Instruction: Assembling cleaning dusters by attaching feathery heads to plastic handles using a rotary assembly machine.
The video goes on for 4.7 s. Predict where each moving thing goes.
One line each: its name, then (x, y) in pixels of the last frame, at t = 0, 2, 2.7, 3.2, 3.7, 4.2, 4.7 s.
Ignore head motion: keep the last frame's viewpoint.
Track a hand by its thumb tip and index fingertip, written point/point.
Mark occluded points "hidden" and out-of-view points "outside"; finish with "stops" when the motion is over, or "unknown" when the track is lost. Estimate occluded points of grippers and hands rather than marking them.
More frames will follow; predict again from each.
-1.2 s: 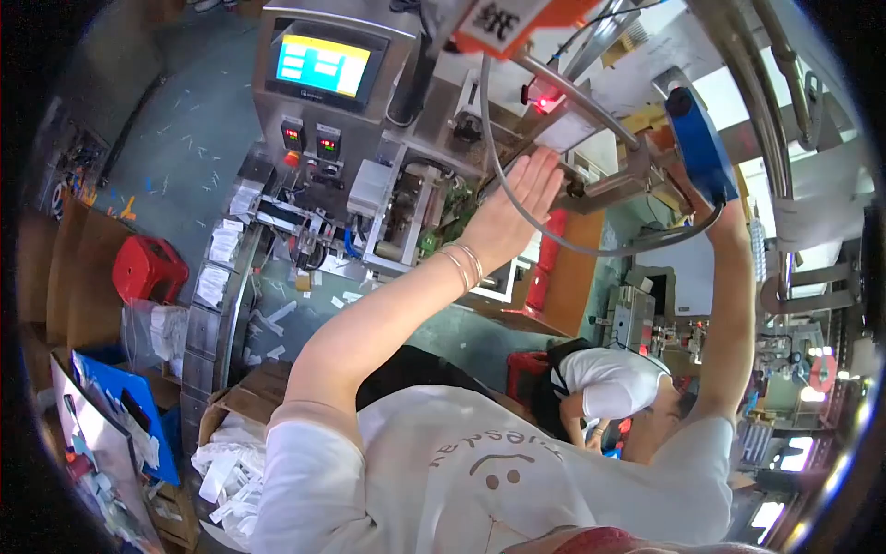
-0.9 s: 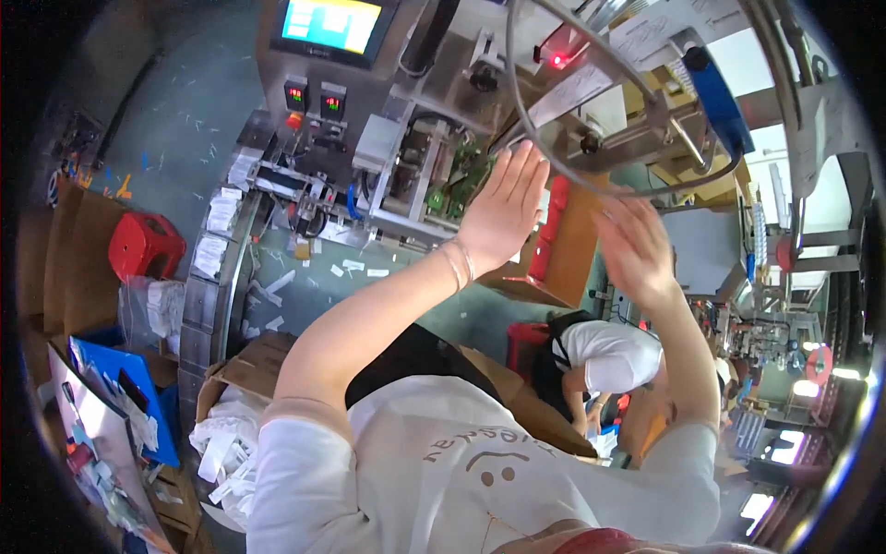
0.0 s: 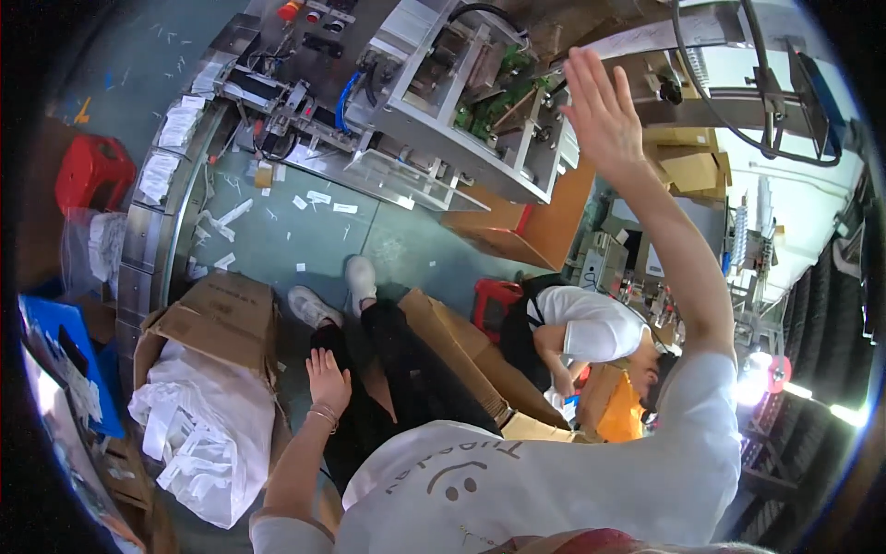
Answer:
left hand: (346, 373)/(328, 349) (358, 352)/(342, 344) (581, 139)/(603, 98) (589, 83)/(623, 54) (464, 57)/(474, 4) (336, 57)/(316, 9) unknown
right hand: (568, 109)/(567, 63) (533, 114)/(588, 50) (613, 101)/(668, 67) (606, 97)/(662, 58) (577, 79)/(647, 31) (588, 69)/(650, 35) (574, 103)/(637, 72)

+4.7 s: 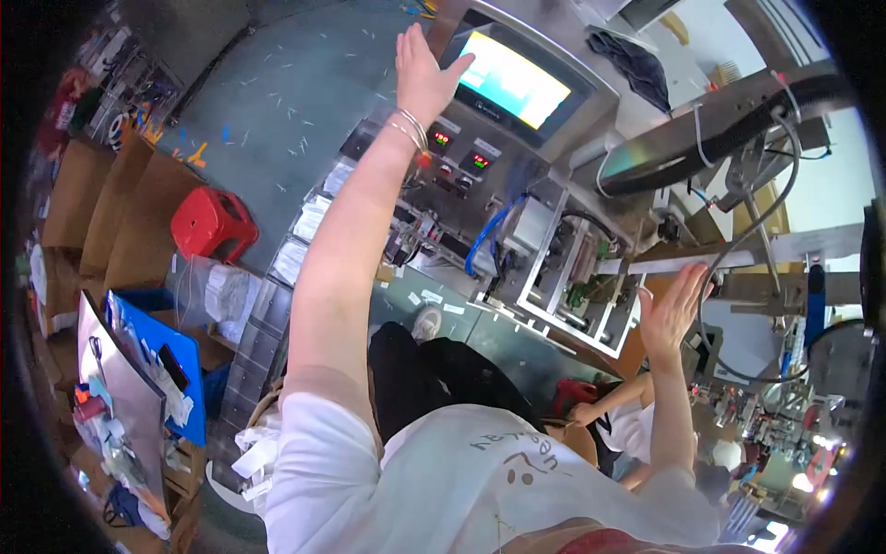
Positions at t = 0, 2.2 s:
left hand: (468, 56)/(413, 22) (482, 55)/(434, 14)

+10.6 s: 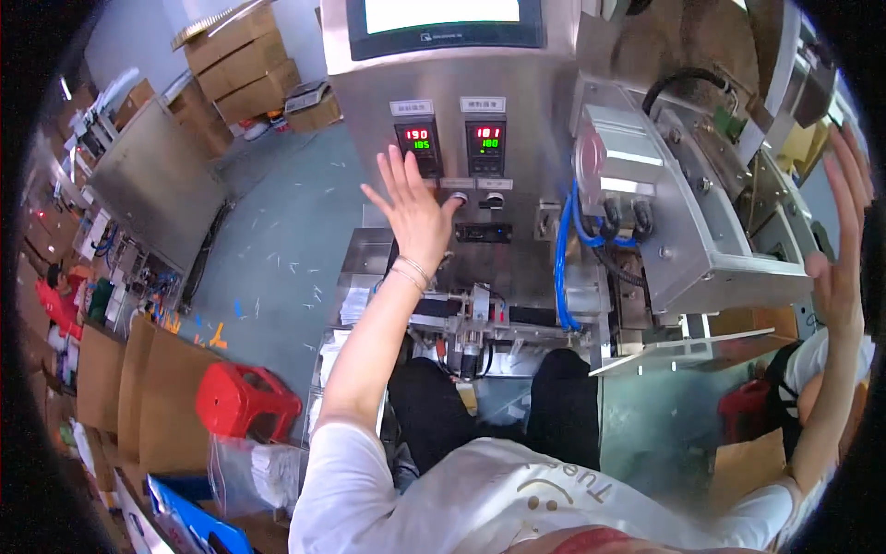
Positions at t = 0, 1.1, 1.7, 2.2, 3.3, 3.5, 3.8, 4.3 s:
folded white paper packet: hidden hidden hidden (554, 317) (545, 316) (555, 363) (567, 390) (517, 363)
flat white sachet: hidden hidden hidden hidden hidden (403, 295) (366, 289) (423, 336)
left hand: (459, 202)/(409, 153) (470, 392)/(463, 378) (369, 306)/(362, 302) (365, 292)/(367, 291) (359, 277)/(376, 282) (361, 276)/(379, 282) (354, 283)/(359, 279) (384, 329)/(393, 322)
right hand: (808, 291)/(835, 158) (553, 329)/(557, 304) (555, 324)/(558, 305) (557, 331)/(556, 323) (559, 341)/(544, 321) (568, 382)/(559, 355) (572, 398)/(571, 375) (494, 367)/(494, 361)

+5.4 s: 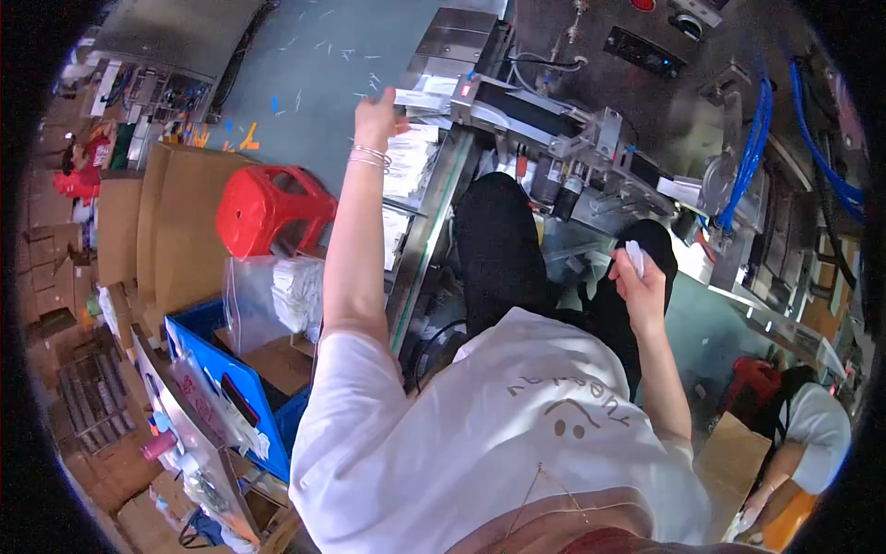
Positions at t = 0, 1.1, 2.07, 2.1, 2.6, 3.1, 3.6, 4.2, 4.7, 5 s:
folded white paper packet: (635, 258) (654, 313) (658, 320) (657, 318) (654, 318) (650, 310) (646, 306) (642, 304) (571, 197) (534, 118)
small bunch of white sachets: hidden hidden hidden hidden hidden hidden (429, 107) (428, 97) (447, 94) (480, 123)
left hand: (388, 92)/(378, 98) (403, 101)/(410, 91) (433, 85)/(441, 77) (430, 86)/(438, 77) (426, 106)/(434, 99) (406, 114)/(411, 111) (407, 113)/(412, 108) (412, 97)/(418, 92) (427, 97)/(440, 90) (455, 120)/(469, 114)
right hand: (622, 253)/(613, 257) (648, 308)/(655, 309) (649, 313)/(658, 316) (649, 312)/(658, 315) (647, 310)/(656, 315) (645, 303)/(652, 311) (640, 300)/(648, 305) (638, 300)/(647, 306) (542, 196)/(557, 172) (490, 122)/(497, 111)

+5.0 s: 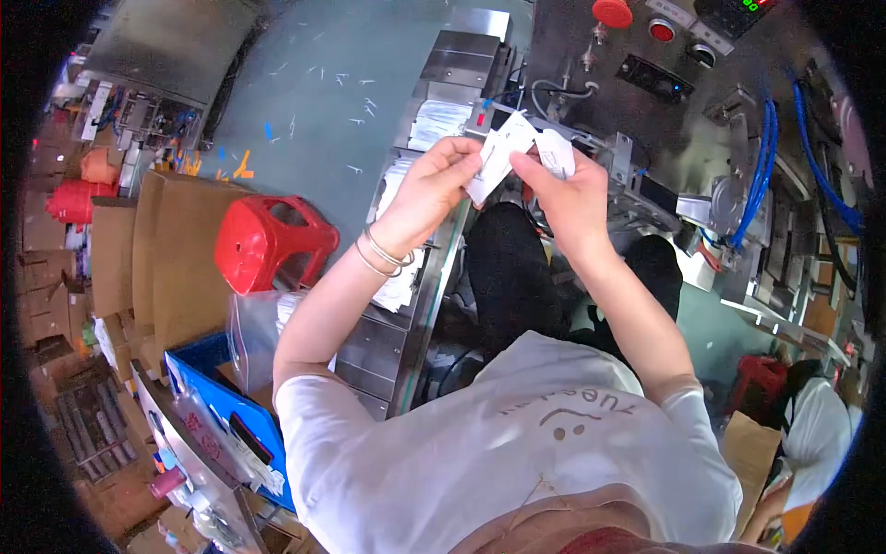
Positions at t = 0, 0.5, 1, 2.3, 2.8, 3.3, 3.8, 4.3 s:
folded white paper packet: (555, 152) (508, 193) (497, 240) (185, 399) (526, 293) (504, 323) (566, 317) (512, 315)
small bunch of white sachets: (498, 158) (329, 171) (479, 234) (190, 407) (525, 292) (504, 325) (567, 318) (511, 316)
long white paper strip: hidden hidden hidden hidden (567, 275) (556, 281) (527, 270) (499, 229)
left hand: (474, 156)/(486, 149) (323, 183)/(335, 173) (461, 249)/(464, 244) (211, 408)/(222, 411) (522, 282)/(512, 285) (501, 302)/(492, 308) (576, 316)/(570, 312) (514, 293)/(510, 289)
right hand: (512, 158)/(517, 146) (477, 191)/(476, 191) (478, 242)/(472, 232) (633, 299)/(635, 290) (587, 307)/(587, 294) (588, 303)/(582, 281) (593, 346)/(589, 339) (540, 259)/(538, 265)

